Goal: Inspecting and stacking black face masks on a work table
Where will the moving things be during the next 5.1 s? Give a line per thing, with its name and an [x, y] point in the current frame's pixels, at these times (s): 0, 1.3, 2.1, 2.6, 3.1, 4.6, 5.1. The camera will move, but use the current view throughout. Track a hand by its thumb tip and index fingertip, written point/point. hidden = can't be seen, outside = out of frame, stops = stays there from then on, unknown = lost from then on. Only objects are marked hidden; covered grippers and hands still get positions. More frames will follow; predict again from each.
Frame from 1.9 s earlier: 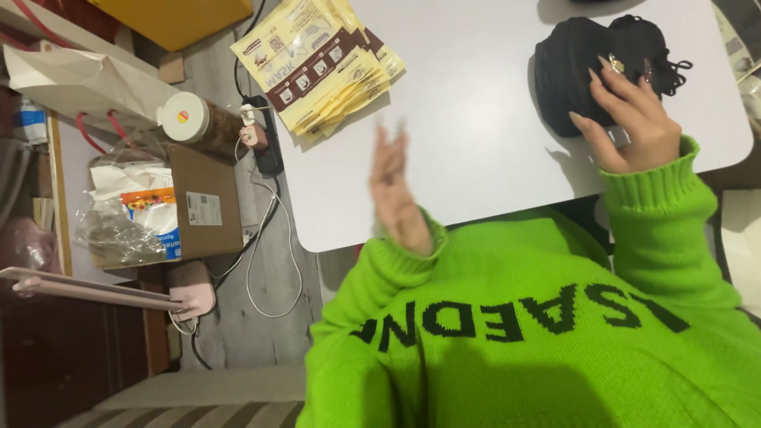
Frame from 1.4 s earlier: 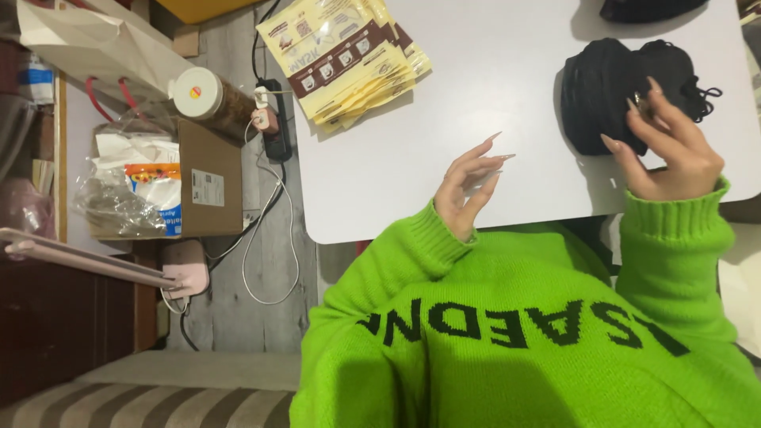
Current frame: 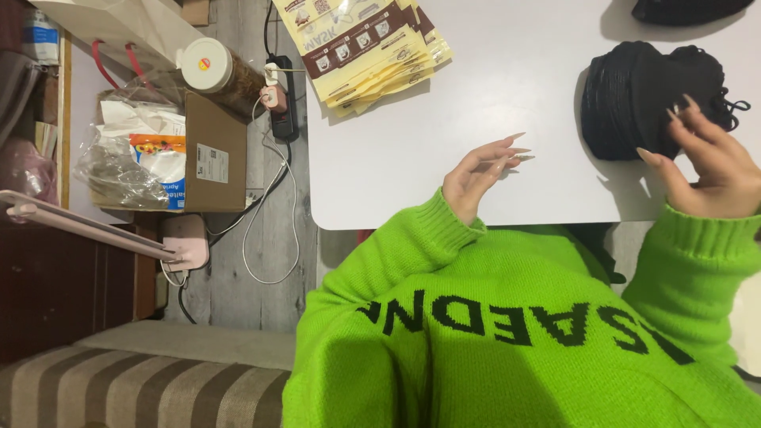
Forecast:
black face mask: hidden hidden [671, 91] [669, 95] [683, 94] [525, 145] hidden
left hand: [501, 166]/[512, 154] [484, 152]/[516, 146] [489, 157]/[478, 133] [502, 166]/[497, 136] [502, 168]/[493, 135] [478, 155]/[480, 140] [480, 153]/[484, 138]

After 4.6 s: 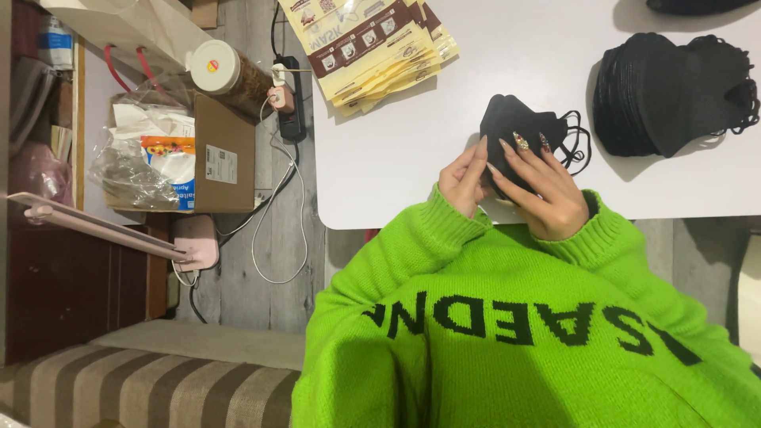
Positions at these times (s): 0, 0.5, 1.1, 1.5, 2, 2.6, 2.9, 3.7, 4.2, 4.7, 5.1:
small stack of black face masks: [521, 145] [523, 147] [521, 155] [521, 156] [521, 156] [508, 155] [515, 151] [521, 146] [539, 157] [516, 162] [515, 159]
black face mask: [678, 92] [678, 92] [678, 92] [682, 91] [694, 90] [543, 137] [536, 142] hidden hidden hidden hidden
left hand: [482, 153]/[484, 138] [483, 152]/[488, 136] [490, 155]/[497, 140] [488, 158]/[493, 141] [489, 157]/[496, 140] [487, 151]/[495, 136] [473, 163]/[476, 149] [491, 153]/[493, 134] [528, 196]/[530, 167] [494, 163]/[495, 139] [487, 158]/[490, 135]
right hand: [506, 195]/[490, 179] [498, 202]/[487, 185] [632, 137]/[661, 111] [641, 136]/[667, 109] [680, 128]/[697, 101] [527, 168]/[513, 160] [516, 185]/[498, 177] [498, 210]/[486, 188] [543, 174]/[579, 141] [633, 142]/[674, 110] [629, 141]/[651, 112]

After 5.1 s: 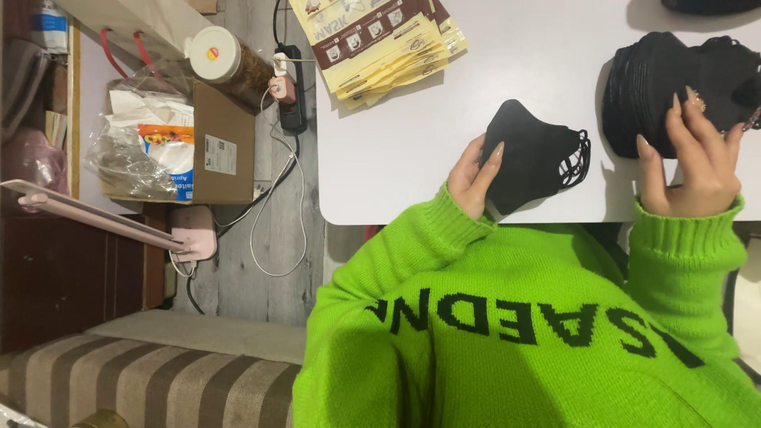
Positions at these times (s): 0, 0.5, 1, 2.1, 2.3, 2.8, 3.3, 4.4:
black face mask: [685, 92] [688, 92] [693, 91] [701, 94] [706, 93] [693, 101] [539, 140] hidden
left hand: [498, 153]/[503, 129] [498, 154]/[502, 129] [499, 153]/[504, 130] [500, 155]/[507, 131] [500, 154]/[506, 130] [478, 149]/[477, 131] [485, 150]/[486, 129] [490, 149]/[493, 131]
right hand: [645, 139]/[670, 110] [655, 137]/[678, 114] [664, 134]/[683, 112] [677, 132]/[694, 112] [694, 133]/[703, 111] [676, 154]/[675, 160] [523, 186]/[497, 182] [543, 197]/[547, 167]

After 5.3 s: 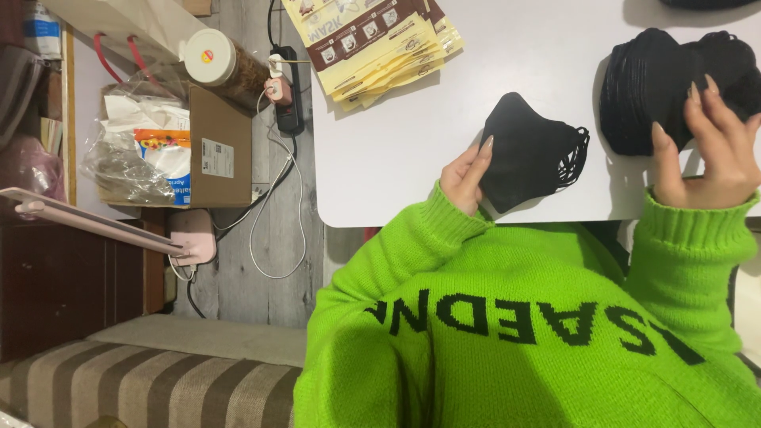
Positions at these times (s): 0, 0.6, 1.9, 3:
black face mask: [687, 89] [704, 85] [535, 139] hidden
left hand: [489, 152]/[489, 132] [487, 150]/[487, 130] [485, 151]/[485, 134] [497, 153]/[504, 137]
right hand: [661, 125]/[689, 99] [689, 122]/[702, 97] [521, 190]/[493, 177] [516, 193]/[528, 168]

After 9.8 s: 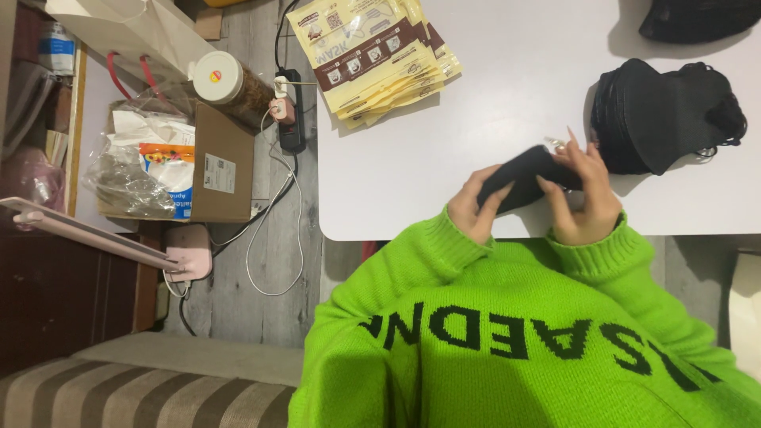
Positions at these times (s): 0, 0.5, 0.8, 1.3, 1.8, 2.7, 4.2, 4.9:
left hand: [502, 192]/[503, 168] [496, 183]/[501, 174] [495, 193]/[495, 167] [481, 190]/[483, 161] [497, 204]/[494, 175] [507, 208]/[504, 183] [489, 195]/[498, 161] [506, 194]/[499, 189]
right hand: [541, 177]/[571, 142] [552, 166]/[557, 172] [545, 163]/[546, 168] [536, 166]/[535, 169] [537, 169]/[536, 169] [539, 169]/[537, 169] [545, 170]/[543, 171] [547, 171]/[544, 174]

